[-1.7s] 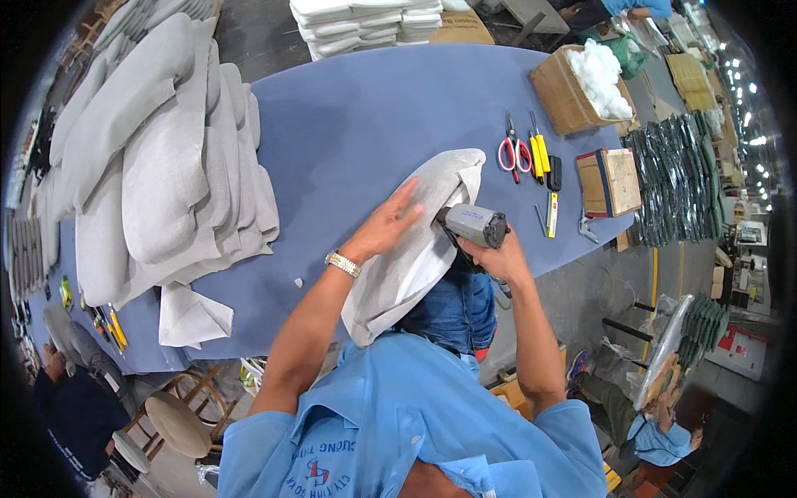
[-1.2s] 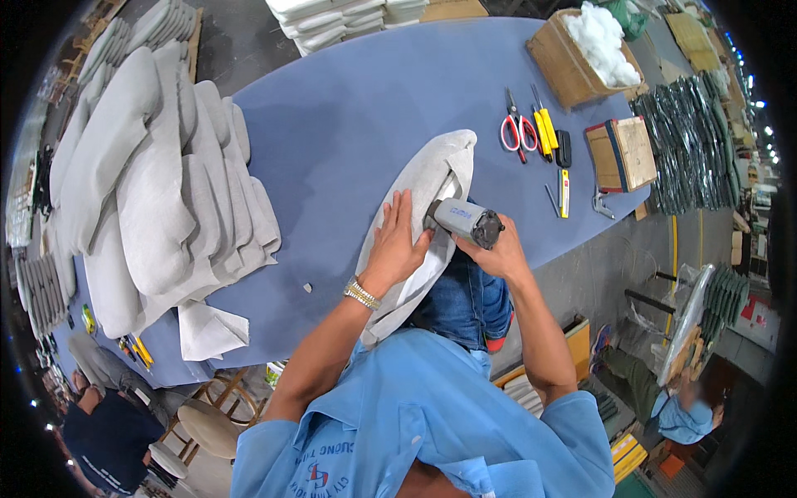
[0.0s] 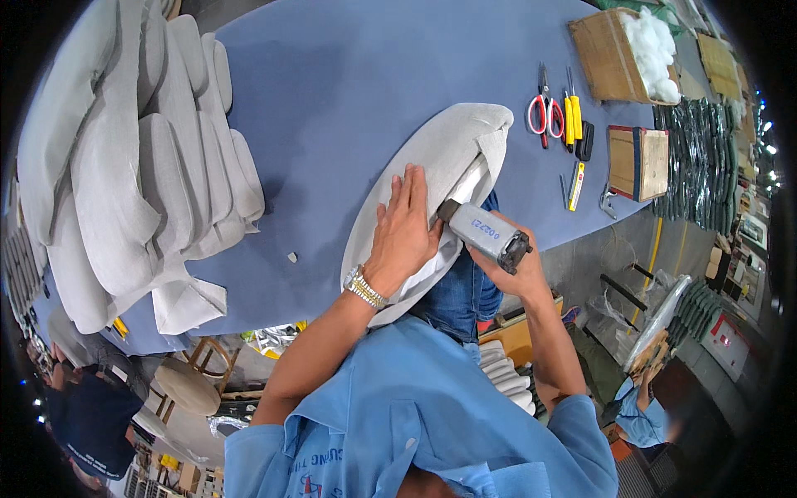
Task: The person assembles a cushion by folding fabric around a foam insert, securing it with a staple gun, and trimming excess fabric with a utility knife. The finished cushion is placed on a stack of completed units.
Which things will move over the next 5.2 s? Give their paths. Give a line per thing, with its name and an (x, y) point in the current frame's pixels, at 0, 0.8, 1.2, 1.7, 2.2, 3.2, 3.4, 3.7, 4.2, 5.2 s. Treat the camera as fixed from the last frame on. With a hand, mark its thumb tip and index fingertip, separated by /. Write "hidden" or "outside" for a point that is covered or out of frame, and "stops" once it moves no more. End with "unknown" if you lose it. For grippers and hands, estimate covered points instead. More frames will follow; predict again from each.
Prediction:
grey fabric-covered cushion: (426, 209) (427, 209) (423, 210) (423, 209) (423, 211) (427, 208) (420, 202) (418, 197) (441, 190) (439, 200)
grey pneumatic staple gun: (484, 234) (480, 248) (476, 236) (470, 227) (470, 243) (466, 261) (459, 247) (473, 200) (492, 203) (480, 226)
left hand: (431, 226)/(414, 168) (428, 229)/(416, 167) (431, 231)/(421, 159) (423, 238)/(401, 178) (419, 247)/(398, 186) (417, 248)/(402, 183) (416, 243)/(399, 182) (424, 221)/(407, 163) (451, 203)/(440, 148) (425, 235)/(391, 190)
right hand: (471, 250)/(474, 228) (470, 261)/(472, 241) (462, 258)/(467, 228) (460, 247)/(463, 225) (459, 264)/(464, 236) (457, 276)/(461, 255) (454, 270)/(460, 238) (463, 222)/(470, 202) (476, 222)/(485, 190) (466, 252)/(470, 230)

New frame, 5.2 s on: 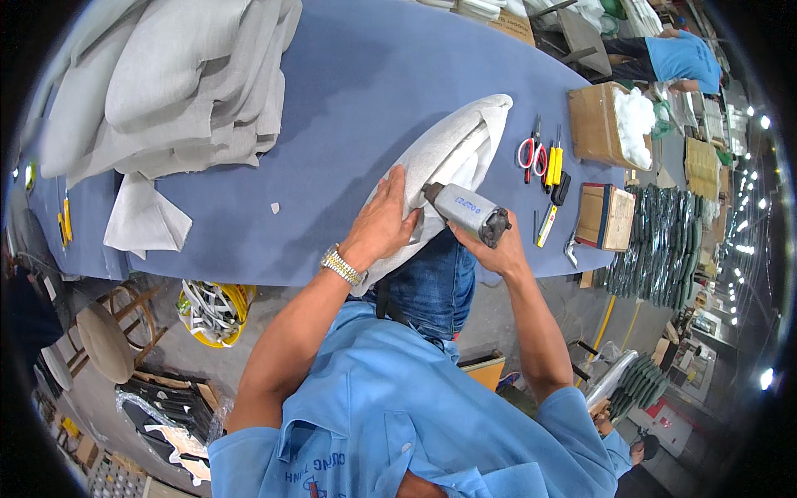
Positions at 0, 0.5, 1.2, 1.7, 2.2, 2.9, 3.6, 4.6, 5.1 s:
grey pneumatic staple gun: (468, 212) (469, 220) (466, 228) (467, 242) (455, 230) (455, 238) (458, 251) (450, 262) (444, 247)
left hand: (415, 214)/(395, 166) (417, 222)/(398, 173) (417, 224)/(401, 173) (415, 229)/(404, 174) (415, 230)/(402, 163) (409, 234)/(386, 181) (407, 241)/(391, 183) (403, 248)/(393, 186) (406, 250)/(379, 189)
right hand: (452, 232)/(458, 215) (458, 241)/(464, 217) (455, 246)/(460, 223) (457, 258)/(458, 237) (450, 250)/(457, 211) (444, 258)/(447, 233) (449, 265)/(449, 246) (447, 278)/(444, 253) (436, 270)/(439, 240)

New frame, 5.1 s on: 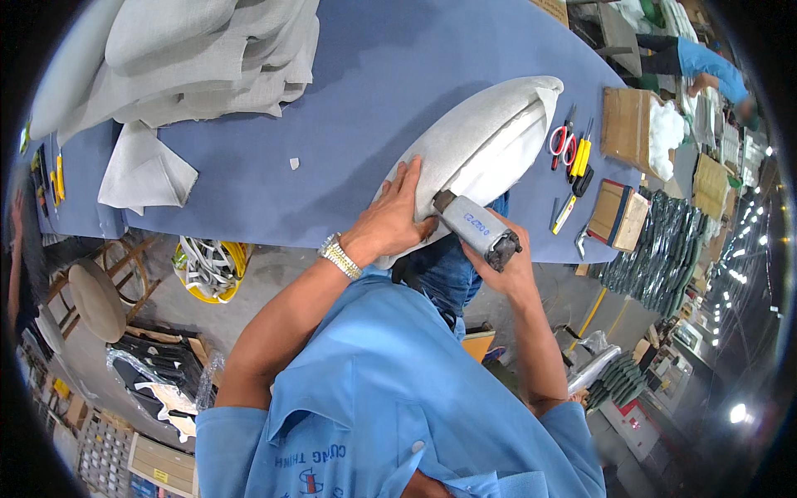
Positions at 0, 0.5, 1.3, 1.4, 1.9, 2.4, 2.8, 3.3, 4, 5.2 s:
grey pneumatic staple gun: (477, 228) (475, 245) (466, 246) (467, 243) (464, 244) (460, 255) (452, 261) (447, 251) (443, 265) (537, 261)
left hand: (435, 224)/(413, 156) (426, 233)/(411, 167) (422, 237)/(412, 164) (423, 242)/(412, 161) (415, 237)/(397, 171) (416, 243)/(403, 176) (398, 244)/(398, 171) (405, 248)/(396, 173) (395, 257)/(395, 197) (416, 257)/(406, 199)
right hand: (465, 250)/(473, 220) (467, 259)/(469, 239) (462, 271)/(465, 237) (462, 265)/(467, 235) (455, 264)/(459, 239) (451, 271)/(454, 247) (446, 283)/(446, 251) (443, 272)/(447, 240) (436, 280)/(439, 257) (508, 263)/(517, 250)

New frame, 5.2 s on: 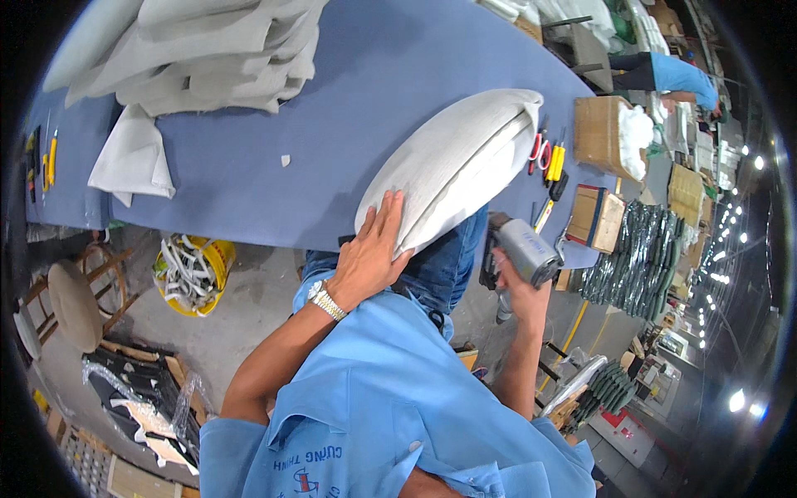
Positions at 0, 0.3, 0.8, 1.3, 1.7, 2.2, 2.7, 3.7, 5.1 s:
grey fabric-covered cushion: (451, 168) (462, 175) (454, 163) (456, 157) (611, 117) (424, 151) (411, 159) (425, 145) (420, 150)
grey pneumatic staple gun: (523, 251) (516, 212) (496, 206) stops
yellow and black utility knife: (552, 164) (552, 164) (552, 164) (552, 164) (552, 164) (552, 164) (552, 164) (555, 164) (501, 100)
left hand: (404, 252)/(397, 192) (418, 265)/(418, 202) (487, 222)/(482, 167) (496, 110)/(491, 76) unknown
right hand: (495, 256)/(502, 246) (506, 213)/(517, 212) (507, 156)/(482, 147) (484, 133)/(462, 124) (627, 70)/(578, 51) (360, 180)/(365, 171) (446, 180)/(436, 161) (567, 162)/(568, 157) (475, 84)/(483, 68)

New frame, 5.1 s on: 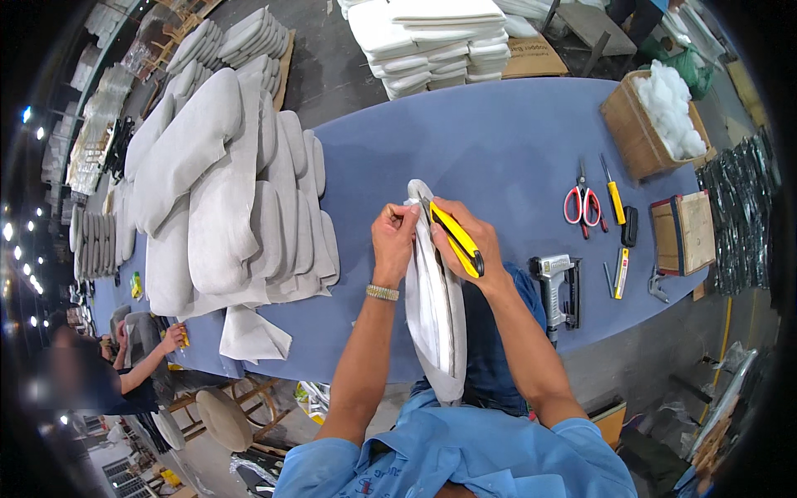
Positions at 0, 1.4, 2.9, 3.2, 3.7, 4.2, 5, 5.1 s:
yellow and black utility knife: (456, 238) (460, 266) (487, 377) (489, 407) (484, 428) (495, 426) (505, 210) (505, 210)
thin strip of grey fabric: hidden hidden (444, 245) (431, 281) (416, 295) (323, 360) hidden hidden
left hand: (415, 205)/(413, 214) (409, 213)/(407, 221) (439, 175)/(431, 185) (400, 171)/(397, 177) (341, 174)/(355, 174) (207, 287)/(226, 284) (272, 431)/(281, 433) (298, 417)/(298, 419)
right hand: (437, 226)/(438, 203) (444, 264)/(445, 240) (467, 366)/(472, 341) (470, 396)/(475, 373) (467, 418)/(469, 396) (487, 412)/(493, 385) (546, 203)/(544, 173) (533, 209)/(534, 182)

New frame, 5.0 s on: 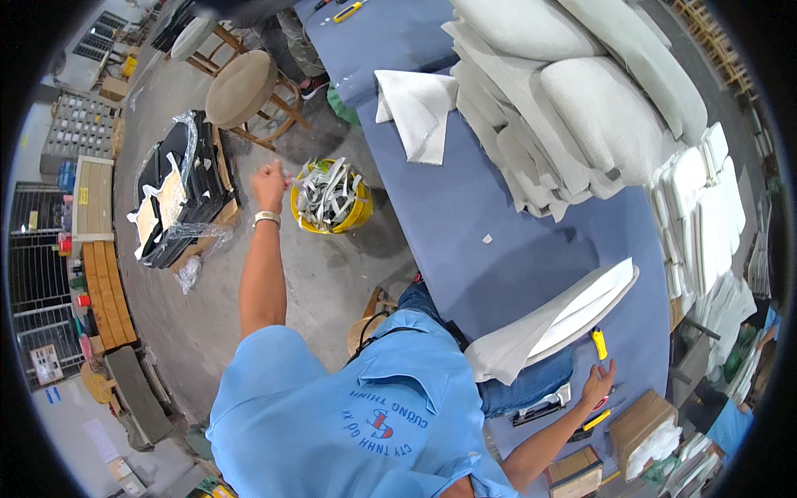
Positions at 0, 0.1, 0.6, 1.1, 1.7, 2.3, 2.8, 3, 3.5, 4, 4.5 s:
grey fabric-covered cushion: (557, 324) (557, 324) (555, 315) (620, 345) (564, 316) (634, 303) (596, 352) (587, 362) (581, 307) (569, 308) (609, 327)
left hand: (282, 161)/(284, 173) (306, 181)/(299, 180) (551, 294)/(550, 280) (627, 351)/(648, 320) (663, 359)/(684, 293) (670, 270)/(685, 238) (610, 330)/(614, 314) (624, 345)/(646, 320) (574, 300)/(574, 286) (575, 317)/(579, 275) (600, 344)/(630, 303)
right hand: (594, 367)/(613, 359) (595, 361)/(610, 356) (567, 336)/(562, 321) (619, 378)/(630, 351) (606, 353)/(621, 328) (618, 317)/(623, 292) (575, 356)/(577, 335) (581, 354)/(583, 335) (583, 323)/(585, 307) (563, 328)/(567, 309) (622, 356)/(626, 335)

